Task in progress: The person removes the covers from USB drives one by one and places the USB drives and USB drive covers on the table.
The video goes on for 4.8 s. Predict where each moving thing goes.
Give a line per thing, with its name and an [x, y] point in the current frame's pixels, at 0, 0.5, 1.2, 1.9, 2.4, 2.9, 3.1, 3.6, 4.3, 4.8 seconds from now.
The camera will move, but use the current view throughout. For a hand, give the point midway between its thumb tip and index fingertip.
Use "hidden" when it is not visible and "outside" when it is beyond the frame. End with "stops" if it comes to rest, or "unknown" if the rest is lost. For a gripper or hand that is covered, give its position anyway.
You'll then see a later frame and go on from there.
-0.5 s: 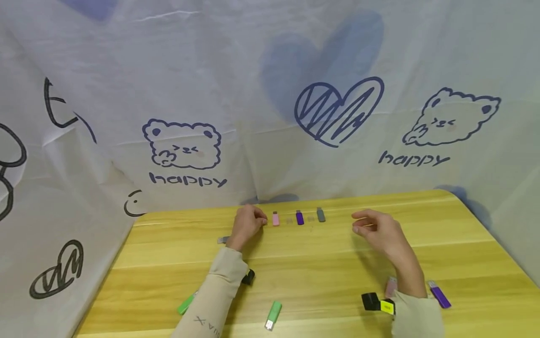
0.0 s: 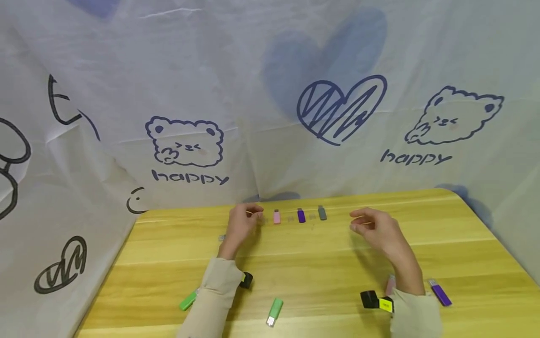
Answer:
green USB drive: [275, 311] [275, 311] [275, 311] [274, 310] [275, 307] [281, 275] [285, 263] [290, 243] [289, 235] [289, 234]
clear USB cover: [271, 322] [271, 322] [271, 322] [270, 322] [270, 315] [273, 280] [276, 266] [282, 240] [282, 230] [282, 230]
left hand: [260, 208] [249, 209] [241, 210] [240, 211] [242, 213] [245, 213] [248, 214] [257, 216] [280, 225] [280, 226]
right hand: [343, 218] [312, 229] [276, 283] [275, 300] [277, 295] [281, 271] [284, 259] [286, 240] [285, 232] [285, 232]

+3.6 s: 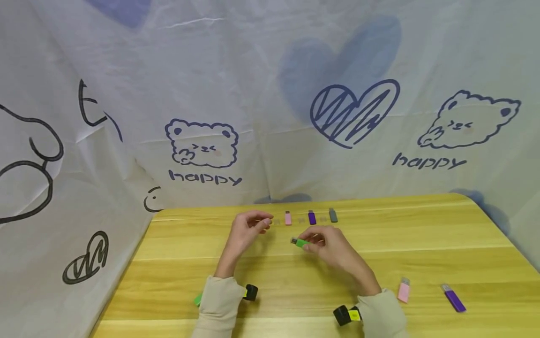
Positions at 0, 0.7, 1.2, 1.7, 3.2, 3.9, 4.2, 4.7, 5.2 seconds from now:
green USB drive: [301, 243] [300, 235] [300, 235] [299, 235] [333, 220] [352, 213] stops
clear USB cover: [294, 240] [294, 231] [293, 231] [293, 231] [266, 217] [271, 220] [271, 220] [274, 221] [294, 222]
left hand: [269, 217] [291, 225] [292, 227] [291, 226] [263, 212] [267, 214] [268, 215] [270, 217] [290, 218]
right hand: [297, 240] [297, 232] [296, 232] [295, 233] [327, 215] [346, 207] [347, 208] [349, 210] [360, 204]

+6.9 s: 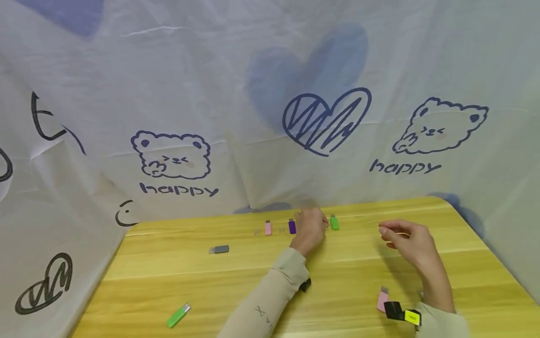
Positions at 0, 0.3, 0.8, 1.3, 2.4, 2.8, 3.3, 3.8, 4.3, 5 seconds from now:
pink USB drive: [383, 300] [383, 300] [383, 300] [383, 300] [383, 302] [380, 289] [370, 265] [333, 253] [307, 242] [291, 242]
clear USB cover: [385, 289] [385, 289] [385, 289] [385, 289] [385, 289] [377, 287] [365, 261] [329, 248] [302, 237] [286, 238]
left hand: [322, 222] [323, 218] [312, 218] [282, 220] [262, 217] [260, 217] [261, 218] [263, 219] [270, 223] [283, 231]
right hand: [372, 223] [372, 223] [365, 225] [354, 228] [367, 283] [367, 284] [353, 260] [321, 245] [299, 237] [286, 235]

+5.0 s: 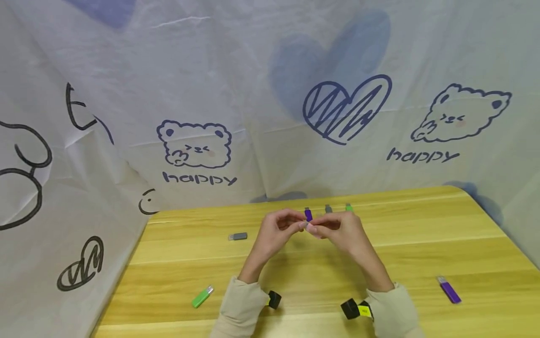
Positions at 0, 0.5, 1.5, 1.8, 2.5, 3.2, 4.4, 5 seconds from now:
pink USB drive: [311, 228] [311, 230] [325, 224] [351, 221] [357, 232] stops
clear USB cover: [305, 224] [305, 226] [288, 216] [289, 218] [293, 220] [325, 236] [348, 233] [347, 234]
left hand: [302, 218] [303, 221] [284, 211] [284, 213] [289, 216] [320, 229] [344, 226] [303, 214]
right hand: [305, 223] [305, 225] [318, 220] [344, 213] [351, 224] [358, 219] [397, 208] [391, 209]

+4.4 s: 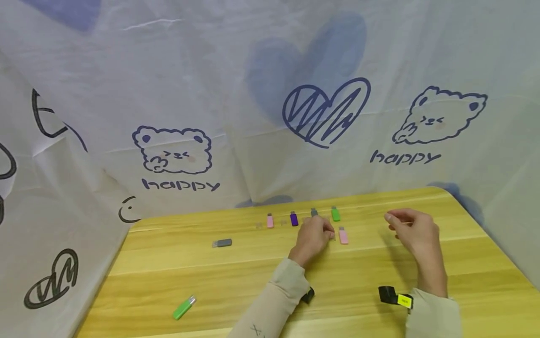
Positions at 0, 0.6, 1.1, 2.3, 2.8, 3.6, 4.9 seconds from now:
purple USB drive: hidden hidden hidden [432, 293] [433, 286] [424, 258] [323, 215]
clear USB cover: hidden hidden hidden [424, 282] [426, 280] [415, 250] [315, 210]
left hand: [329, 229] [287, 218] [264, 213] [256, 212] [253, 211] [255, 213] [262, 215]
right hand: [380, 211] [375, 211] [366, 213] [412, 276] [416, 278] [405, 251] [315, 210]

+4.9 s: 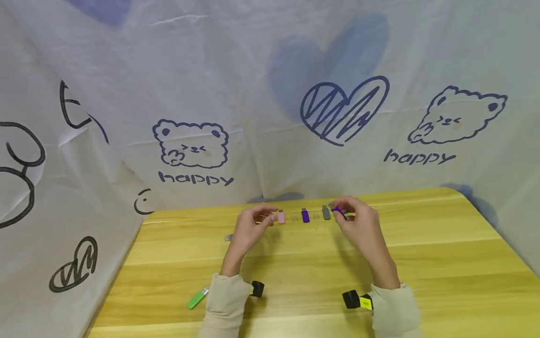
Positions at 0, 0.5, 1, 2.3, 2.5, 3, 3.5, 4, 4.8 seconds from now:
purple USB drive: [339, 211] [322, 217] [305, 226] [304, 229] [307, 230] [330, 215] [332, 230] [328, 230] [331, 234]
clear USB cover: [331, 207] [317, 210] [299, 219] [296, 223] [288, 214] [286, 215] [293, 219] [294, 220] [300, 227]
left hand: [275, 211] [282, 211] [292, 215] [293, 216] [285, 211] [282, 210] [288, 215] [290, 217] [298, 222]
right hand: [329, 207] [315, 212] [300, 220] [297, 223] [300, 224] [325, 209] [326, 222] [323, 227] [334, 217]

